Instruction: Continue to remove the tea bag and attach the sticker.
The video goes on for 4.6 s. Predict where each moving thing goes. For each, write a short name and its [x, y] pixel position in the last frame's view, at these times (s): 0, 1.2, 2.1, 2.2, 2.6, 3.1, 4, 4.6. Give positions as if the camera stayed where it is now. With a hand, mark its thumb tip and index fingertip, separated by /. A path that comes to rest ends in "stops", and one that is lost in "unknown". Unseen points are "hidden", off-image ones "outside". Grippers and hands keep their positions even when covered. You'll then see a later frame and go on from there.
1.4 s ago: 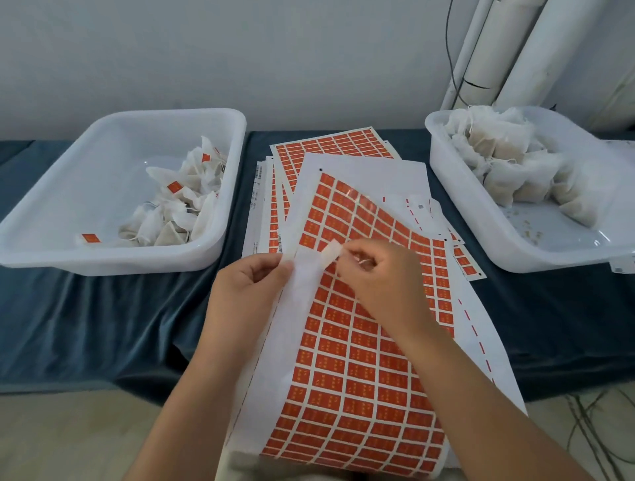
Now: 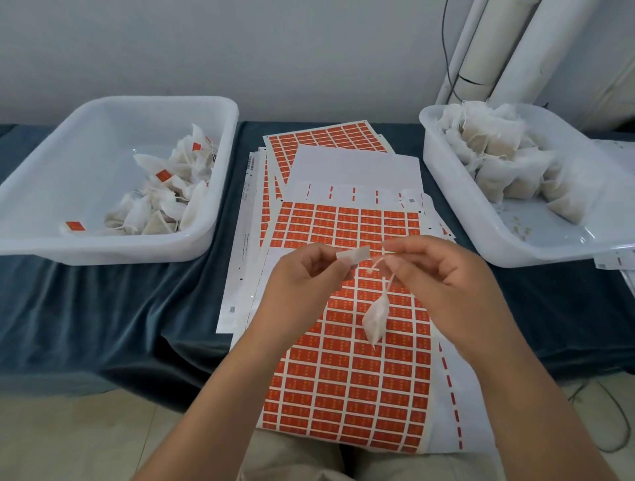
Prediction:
white tea bag with string: [375, 319] [363, 318] [355, 325] [354, 325] [338, 311] [344, 319] [351, 326] [345, 327]
small red sticker with white back: [353, 256] [376, 272] [371, 280] [370, 281] [371, 280] [363, 279] [366, 276] [359, 276]
left hand: [348, 255]/[351, 263] [377, 267]/[385, 279] [367, 273]/[372, 275] [359, 276]/[367, 269] [357, 279]/[367, 264] [346, 257]/[358, 265] [363, 270]/[371, 280] [351, 266]/[357, 267]
right hand: [390, 258]/[385, 243] [386, 251]/[370, 238] [386, 252]/[380, 242] [385, 255]/[380, 245] [387, 261]/[381, 249] [379, 260]/[374, 248] [375, 262]/[370, 248] [380, 249]/[388, 228]

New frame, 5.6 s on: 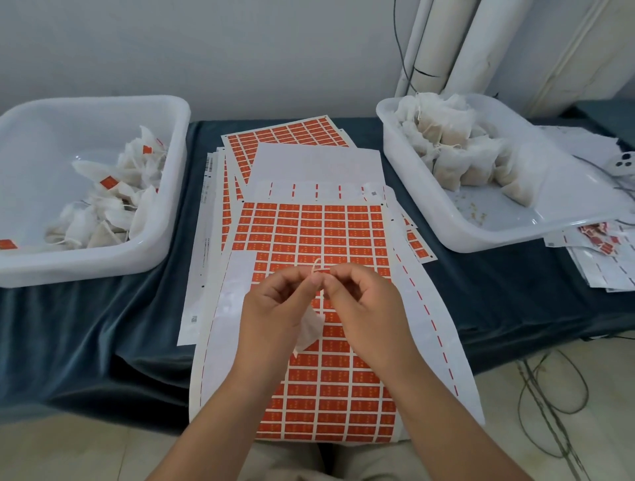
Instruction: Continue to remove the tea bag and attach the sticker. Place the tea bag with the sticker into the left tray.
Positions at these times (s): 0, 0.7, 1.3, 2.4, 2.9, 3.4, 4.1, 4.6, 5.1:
white tea bag with string: [310, 329] [313, 326] [271, 319] hidden [135, 173] stops
white tea bag with string: [450, 167] [450, 167] [450, 167] [450, 167] [450, 167] [449, 172] [467, 203] [488, 178] [408, 213]
small red sticker with white back: [322, 275] [321, 275] [298, 258] hidden [154, 183] stops
left hand: [312, 270]/[321, 261] [313, 269]/[329, 269] [292, 248]/[300, 265] [197, 147]/[206, 158] [328, 281]/[317, 268] [330, 281]/[318, 265] [328, 283]/[317, 265] [329, 283]/[318, 264] [417, 287]/[374, 199]
right hand: [322, 274]/[318, 272] [327, 268]/[322, 268] [352, 261]/[351, 272] [338, 263]/[324, 277] [450, 129]/[447, 130] [466, 149]/[461, 138] [475, 170]/[480, 158] [508, 137]/[517, 127] [428, 149]/[438, 134]

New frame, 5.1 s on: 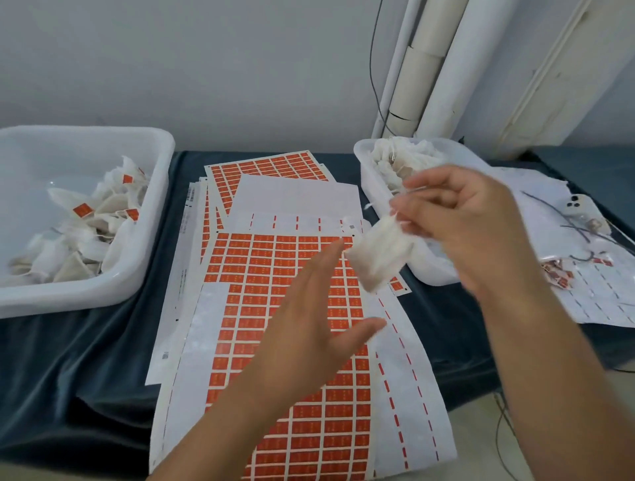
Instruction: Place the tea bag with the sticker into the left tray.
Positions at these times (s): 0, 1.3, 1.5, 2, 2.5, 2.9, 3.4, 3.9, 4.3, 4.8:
white tea bag with string: [380, 253] [304, 356] [311, 363] [314, 350] [308, 356] [305, 356] hidden hidden hidden [290, 321]
small red sticker with white back: hidden hidden hidden hidden hidden hidden [226, 269] [236, 277] [233, 280] [280, 260]
left hand: [388, 325]/[348, 240] [297, 312]/[314, 336] [311, 319]/[324, 337] [187, 269]/[200, 270] [181, 279]/[195, 283] [212, 274]/[216, 273] [220, 274]/[226, 288] [231, 288]/[229, 302] [233, 289]/[230, 306] [207, 291]/[196, 263]
right hand: [396, 197]/[404, 184] [351, 279]/[363, 256] [351, 279]/[346, 252] [317, 271]/[312, 256] [296, 276]/[278, 282] [279, 275]/[270, 279] [224, 278]/[223, 265] [235, 281]/[238, 279] [231, 286]/[235, 284] [291, 254]/[282, 264]

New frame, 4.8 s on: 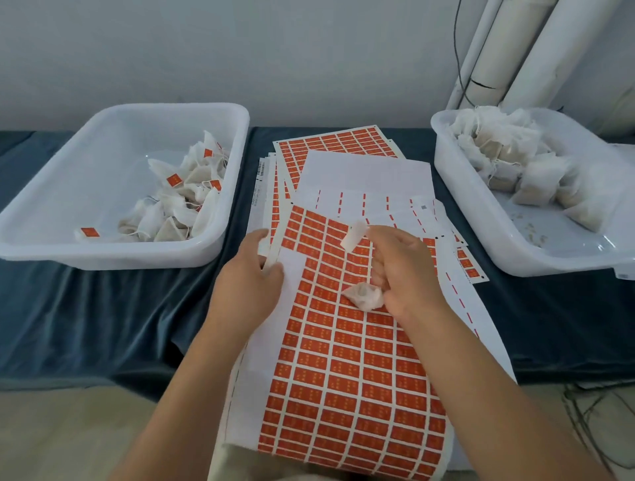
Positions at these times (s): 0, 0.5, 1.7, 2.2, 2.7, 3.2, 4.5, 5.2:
white tea bag with string: [364, 297] [361, 302] [375, 310] [374, 315] [372, 326] [370, 328] [352, 343] [357, 338]
small red sticker with white back: [354, 235] [358, 248] [387, 280] [390, 283] [385, 284] [374, 284] [373, 296] [371, 288]
left hand: [280, 261]/[271, 234] [347, 252]/[361, 258] [376, 274]/[392, 281] [380, 276]/[395, 287] [381, 279]/[385, 298] [378, 278]/[374, 306] [377, 285]/[374, 307] [361, 272]/[375, 274]
right hand: [366, 229]/[357, 239] [375, 244]/[366, 255] [388, 242]/[361, 244] [385, 236]/[364, 245] [386, 235]/[361, 242] [383, 271]/[384, 281] [381, 258]/[358, 272] [377, 277]/[365, 291]

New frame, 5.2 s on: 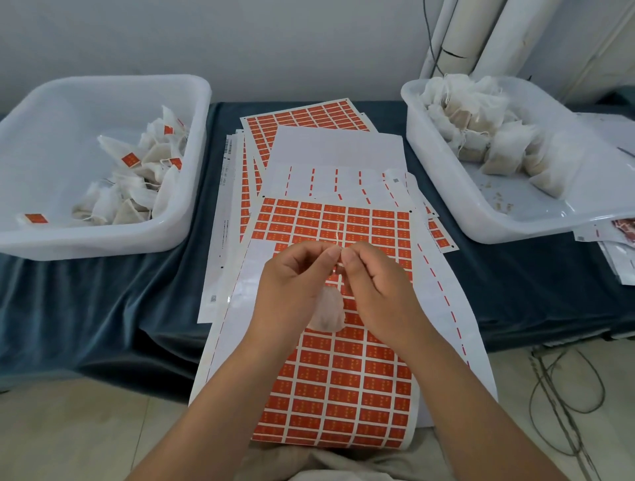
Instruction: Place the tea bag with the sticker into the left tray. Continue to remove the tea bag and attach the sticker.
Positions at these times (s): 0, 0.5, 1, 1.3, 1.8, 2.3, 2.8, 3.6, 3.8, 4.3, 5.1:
white tea bag with string: [327, 310] [332, 311] [331, 313] [328, 314] [298, 310] [154, 87] [161, 135] hidden hidden hidden hidden
white tea bag with string: hidden hidden hidden hidden hidden hidden hidden hidden [459, 144] [457, 146] [424, 174]
small red sticker with white back: [339, 260] [345, 253] [339, 254] [334, 255] [300, 235] [151, 19] hidden hidden hidden hidden hidden
left hand: [330, 245]/[344, 246] [340, 244]/[351, 246] [329, 246]/[343, 243] [341, 251]/[354, 247] [295, 229]/[312, 247] [132, 6]/[154, 32] [151, 113]/[128, 129] [344, 256]/[340, 262] [344, 256]/[340, 262] [341, 256]/[335, 264] [356, 245]/[343, 258]
right hand: [345, 248]/[334, 263] [349, 250]/[336, 266] [340, 253]/[331, 268] [336, 242]/[335, 251] [341, 232]/[330, 217] [324, 266]/[320, 271] [332, 264]/[325, 272] [460, 133]/[438, 146] [459, 141]/[458, 146] [462, 152]/[463, 157] [427, 176]/[432, 182]

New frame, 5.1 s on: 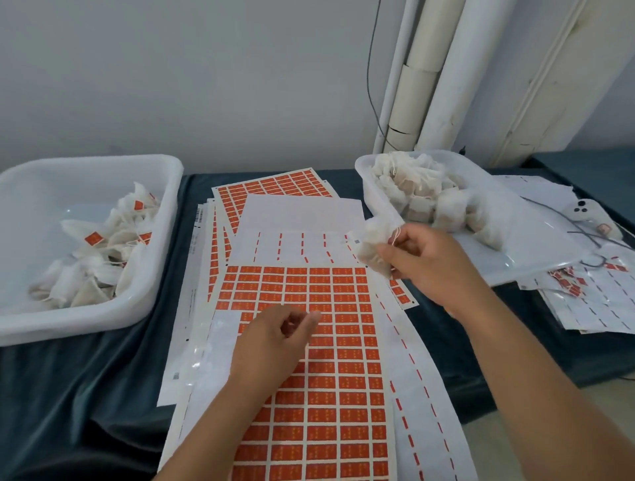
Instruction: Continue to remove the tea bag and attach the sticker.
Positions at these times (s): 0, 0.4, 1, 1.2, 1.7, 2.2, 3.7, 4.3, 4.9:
white tea bag with string: [373, 244] [306, 324] [287, 352] [283, 356] [292, 364] [315, 387] hidden [301, 377] [291, 378]
small red sticker with white back: hidden hidden hidden hidden hidden hidden [244, 298] [284, 293] [277, 309]
left hand: [319, 311]/[309, 324] [301, 297]/[313, 299] [291, 305]/[300, 317] [277, 315]/[293, 337] [292, 330]/[296, 341] [187, 282]/[208, 294] [232, 304]/[243, 305] [271, 302]/[283, 303] [268, 305]/[270, 316]
right hand: [376, 246]/[381, 251] [310, 316]/[307, 314] [324, 299]/[325, 333] [332, 301]/[333, 331] [332, 290]/[333, 317] [291, 302]/[298, 300] [247, 296]/[248, 301] [298, 290]/[296, 309] [295, 318]/[295, 271]

